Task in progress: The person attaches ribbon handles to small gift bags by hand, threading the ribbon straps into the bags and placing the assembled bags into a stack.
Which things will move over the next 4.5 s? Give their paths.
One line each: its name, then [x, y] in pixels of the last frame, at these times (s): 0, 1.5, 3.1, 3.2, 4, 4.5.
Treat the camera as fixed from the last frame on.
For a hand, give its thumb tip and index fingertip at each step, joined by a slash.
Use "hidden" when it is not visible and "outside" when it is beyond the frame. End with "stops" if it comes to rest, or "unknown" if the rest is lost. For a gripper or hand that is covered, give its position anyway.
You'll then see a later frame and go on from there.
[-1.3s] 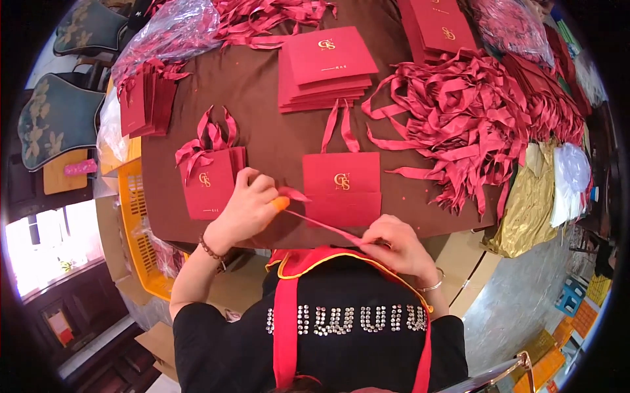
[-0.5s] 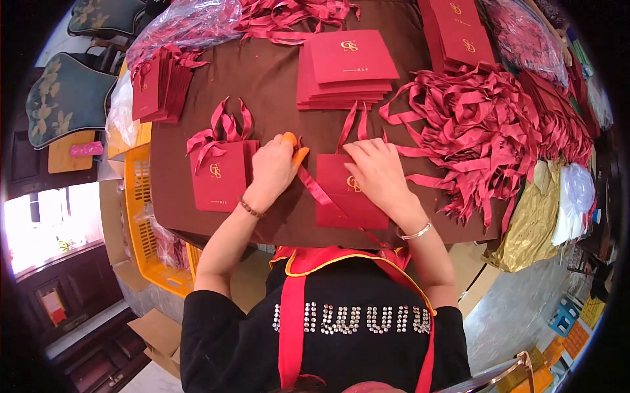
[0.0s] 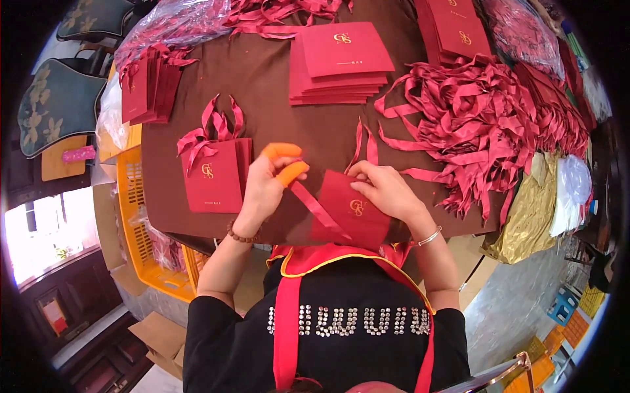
red gift bag with gold logo: [352, 210] [355, 217] [351, 221] [351, 221] [345, 225] [346, 220]
red satin ribbon: [315, 206] [339, 234] [338, 196] [339, 196] [318, 219] [334, 204]
left hand: [298, 165]/[297, 158] [334, 197]/[337, 193] [337, 198]/[336, 188] [336, 196]/[336, 186] [339, 201]/[342, 196] [325, 141]/[330, 134]
right hand: [354, 184]/[354, 174] [355, 192]/[349, 183] [356, 200]/[351, 189] [356, 201]/[352, 190] [353, 209]/[356, 204] [350, 201]/[350, 193]

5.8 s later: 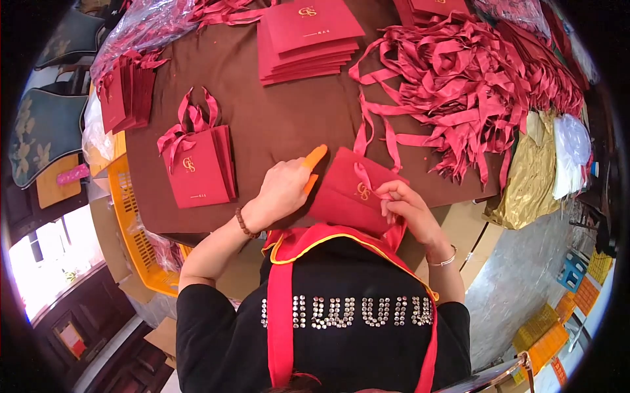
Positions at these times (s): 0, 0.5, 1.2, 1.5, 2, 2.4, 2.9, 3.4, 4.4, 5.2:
red gift bag with gold logo: [356, 193] [343, 177] [336, 169] [336, 169] [327, 182] [321, 189] [329, 189] [337, 192] [333, 195] [330, 204]
red satin ribbon: [366, 183] [359, 174] [313, 172] [311, 158] [319, 175] [299, 164] [302, 163] [305, 161] [312, 145] [310, 143]
left hand: [314, 179]/[315, 162] [323, 166]/[325, 129] [353, 211]/[360, 176] [337, 186]/[339, 174] [324, 173]/[324, 163] [325, 184]/[326, 172] [327, 181]/[328, 173] [328, 184]/[327, 182] [323, 186]/[330, 176] [329, 185]/[327, 173]
right hand: [388, 204]/[374, 193] [392, 198]/[391, 177] [357, 197]/[362, 191] [366, 165]/[363, 153] [360, 171]/[356, 155] [351, 178]/[348, 160] [353, 168]/[357, 170] [354, 175]/[356, 171] [347, 183]/[347, 172] [343, 187]/[344, 176]

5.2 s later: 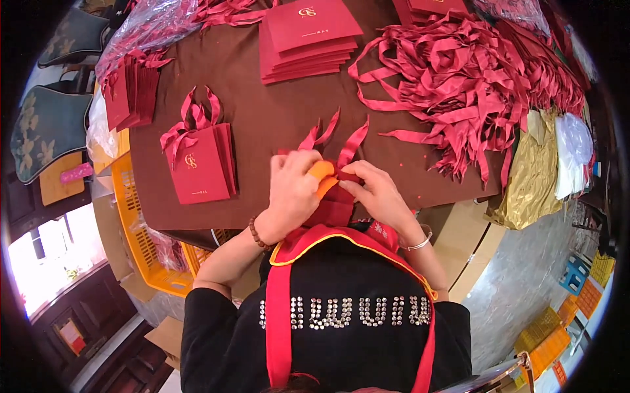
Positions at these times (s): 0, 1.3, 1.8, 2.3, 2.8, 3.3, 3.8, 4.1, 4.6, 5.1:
red gift bag with gold logo: [328, 199] [304, 202] [302, 200] [303, 194] [303, 195] [303, 198] [299, 195] [322, 164] [327, 165] [177, 169]
red satin ribbon: [310, 140] [306, 216] [310, 212] [309, 205] [306, 205] [306, 203] [303, 175] [339, 142] [358, 129] [181, 137]
left hand: [329, 182]/[327, 170] [330, 150]/[328, 150] [322, 143]/[321, 148] [300, 107]/[308, 110] [287, 143]/[290, 110] [309, 140]/[320, 134] [321, 99]/[323, 99] [266, 99]/[270, 71] [299, 173]/[301, 132] [212, 179]/[198, 161]
right hand: [343, 184]/[344, 174] [336, 194]/[336, 187] [333, 194]/[336, 170] [333, 195]/[333, 169] [333, 196]/[333, 170] [331, 198]/[331, 169] [326, 200]/[331, 155] [349, 174]/[377, 122] [377, 135]/[386, 119] [344, 138]/[344, 123]

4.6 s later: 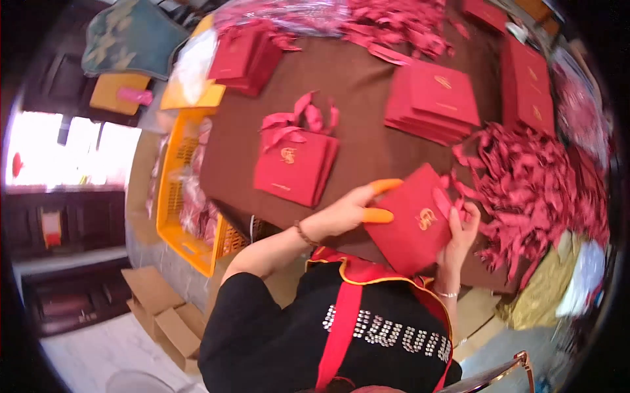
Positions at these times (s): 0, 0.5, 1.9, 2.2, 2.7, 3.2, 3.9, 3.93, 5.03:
red gift bag with gold logo: [413, 220] [268, 159] [314, 156] stops
red satin ribbon: [443, 201] [286, 128] stops
red gift bag with gold logo: [443, 91] [443, 91] [418, 214] [408, 239] [421, 242] [417, 241] [412, 239] [412, 241] [409, 248]
red satin ribbon: hidden hidden hidden [471, 199] [455, 184] [393, 134] [369, 154] [367, 155] [361, 164]
left hand: [390, 217]/[402, 183] [301, 181]/[297, 159] [388, 248]/[401, 234] [451, 204]/[454, 194] [416, 158]/[432, 152] [382, 123]/[391, 112] [385, 197]/[392, 194] [385, 201]/[392, 199] [396, 224]/[402, 217]
right hand: [450, 211]/[461, 200] [425, 201]/[429, 188] [445, 227]/[460, 210] [419, 252]/[434, 234] [423, 234]/[432, 215] [439, 229]/[445, 214] [419, 221]/[428, 208] [416, 224]/[426, 210] [421, 230]/[415, 222]

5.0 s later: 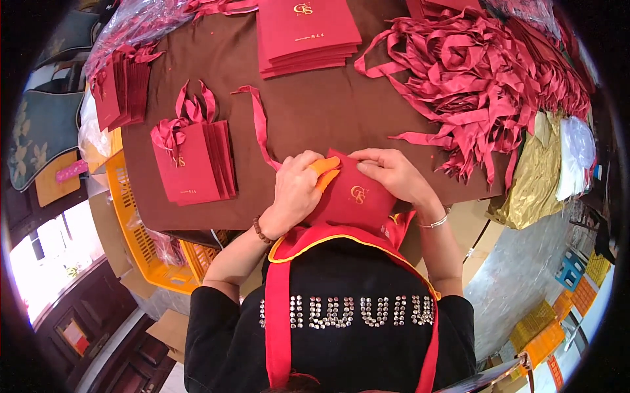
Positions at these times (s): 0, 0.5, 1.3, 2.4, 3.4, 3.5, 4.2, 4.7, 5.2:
red gift bag with gold logo: [354, 195] [355, 195] [355, 196] [352, 201] [336, 208] [336, 208] [338, 196] [341, 196] [349, 195]
red satin ribbon: [261, 130] [264, 131] [274, 127] [276, 130] [302, 178] [301, 178] [324, 180] [300, 164] [300, 175]
left hand: [329, 174]/[333, 163] [331, 174]/[334, 166] [326, 175]/[329, 168] [331, 175]/[330, 170] [335, 184]/[339, 183] [337, 183]/[340, 183] [299, 190]/[316, 162] [256, 155]/[249, 135] [266, 143]/[258, 139]
right hand: [361, 169]/[352, 161] [359, 169]/[351, 160] [359, 171]/[350, 162] [356, 174]/[348, 165] [348, 196]/[345, 188] [350, 195]/[346, 186] [351, 177]/[344, 166] [346, 192]/[342, 177] [378, 186]/[383, 167]

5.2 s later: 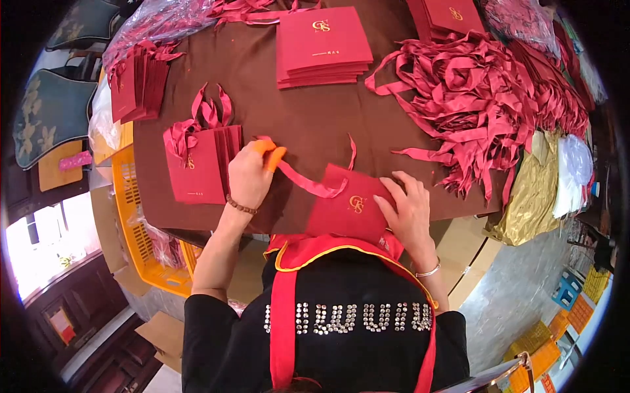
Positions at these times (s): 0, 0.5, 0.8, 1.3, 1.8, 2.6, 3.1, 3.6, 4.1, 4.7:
red gift bag with gold logo: [352, 205] [354, 209] [352, 206] [340, 206] [342, 203] [349, 207] [336, 199] [348, 213] [347, 218] [330, 216]
red satin ribbon: [307, 184] [300, 174] [295, 182] [290, 174] [348, 150] [297, 177] [303, 179] [298, 176] [342, 153] [334, 209]
left hand: [277, 150]/[269, 146] [209, 139]/[220, 105] [247, 148]/[258, 121] [341, 171]/[348, 159] [341, 175]/[348, 166] [348, 193]/[352, 183] [363, 194]/[373, 176] [351, 205]/[356, 191] [351, 196]/[354, 187] [358, 186]/[353, 182]
right hand: [380, 198]/[386, 180] [382, 211]/[388, 192] [382, 207]/[384, 190] [367, 201]/[366, 183] [374, 191]/[375, 190] [370, 197]/[371, 191] [371, 200]/[372, 193] [370, 204]/[372, 196] stops

